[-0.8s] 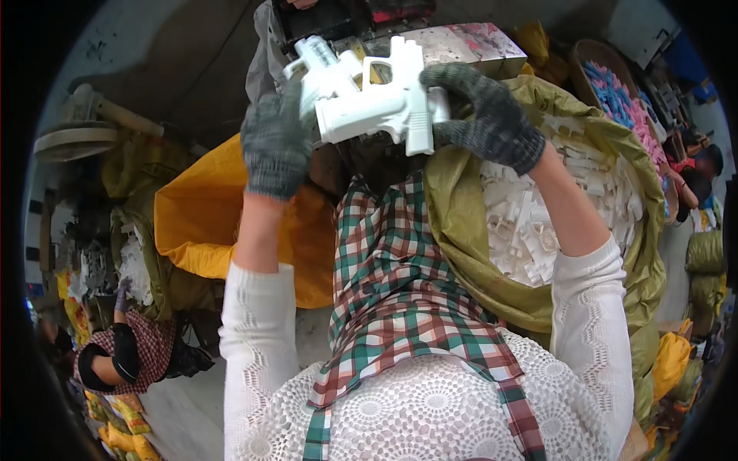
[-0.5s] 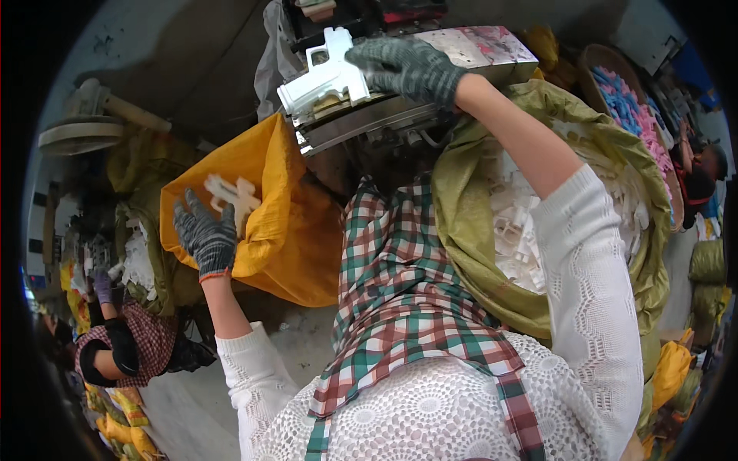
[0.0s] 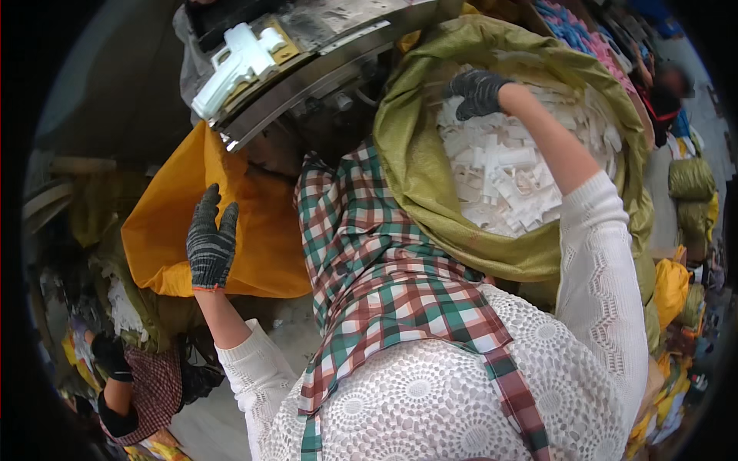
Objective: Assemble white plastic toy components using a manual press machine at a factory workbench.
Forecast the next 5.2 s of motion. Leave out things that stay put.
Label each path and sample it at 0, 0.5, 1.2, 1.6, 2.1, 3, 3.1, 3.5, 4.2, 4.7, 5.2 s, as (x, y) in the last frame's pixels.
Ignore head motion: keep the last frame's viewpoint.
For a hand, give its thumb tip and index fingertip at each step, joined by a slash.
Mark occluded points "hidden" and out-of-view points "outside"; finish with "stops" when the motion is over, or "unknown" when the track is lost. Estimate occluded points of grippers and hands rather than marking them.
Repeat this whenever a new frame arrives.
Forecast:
white plastic toy gun: (239, 66) (239, 66) (239, 66) (241, 59) (192, 235) hidden hidden hidden hidden hidden hidden
white plastic toy gun: hidden (441, 122) (349, 99) (321, 87) (247, 70) (233, 72) (233, 72) (233, 72) (241, 65) (164, 192) hidden
white plastic toy gun: hidden hidden hidden hidden hidden hidden hidden hidden (467, 119) (235, 76) (237, 71)
left hand: (229, 210)/(214, 191) (316, 197)/(303, 160) (228, 130)/(216, 112) (230, 96)/(214, 64) (173, 237)/(135, 231) (245, 219)/(237, 201) (252, 216)/(245, 197) (259, 207)/(249, 188) (223, 97)/(201, 73) (178, 213)/(141, 206) (229, 227)/(219, 202)
right hand: (455, 111)/(442, 96) (479, 124)/(472, 120) (409, 118)/(385, 76) (380, 104)/(359, 54) (272, 52)/(253, 43) (490, 95)/(488, 91) (489, 104)/(488, 99) (473, 114)/(474, 86) (509, 135)/(484, 101) (283, 56)/(260, 43) (437, 104)/(435, 98)

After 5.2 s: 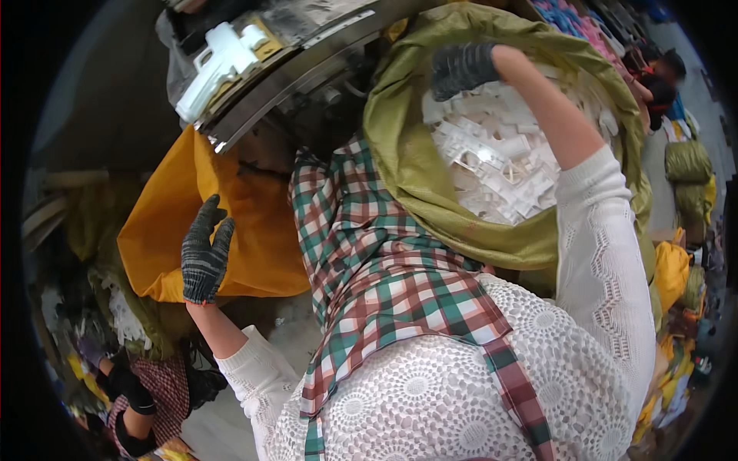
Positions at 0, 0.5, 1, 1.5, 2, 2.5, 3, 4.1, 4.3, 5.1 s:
white plastic toy gun: hidden hidden (339, 156) (331, 153) (298, 74) (235, 64) (227, 68) (237, 67) (232, 63) hidden
white plastic toy gun: hidden hidden hidden hidden hidden hidden (447, 145) (350, 63) (310, 61) (224, 65)
left hand: (224, 228)/(212, 204) (263, 227)/(254, 201) (331, 169)/(356, 152) (248, 144)/(238, 132) (215, 127)/(185, 98) (195, 229)/(160, 218) (261, 207)/(250, 182) (221, 101)/(198, 78) (215, 104)/(197, 73) (224, 215)/(202, 194)
right hand: (430, 93)/(427, 87) (440, 62)/(431, 54) (415, 190)/(381, 179) (385, 166)/(358, 127) (342, 80)/(318, 39) (298, 43)/(284, 29) (464, 136)/(447, 120) (405, 71)/(383, 17) (363, 65)/(342, 16) (401, 98)/(397, 88)

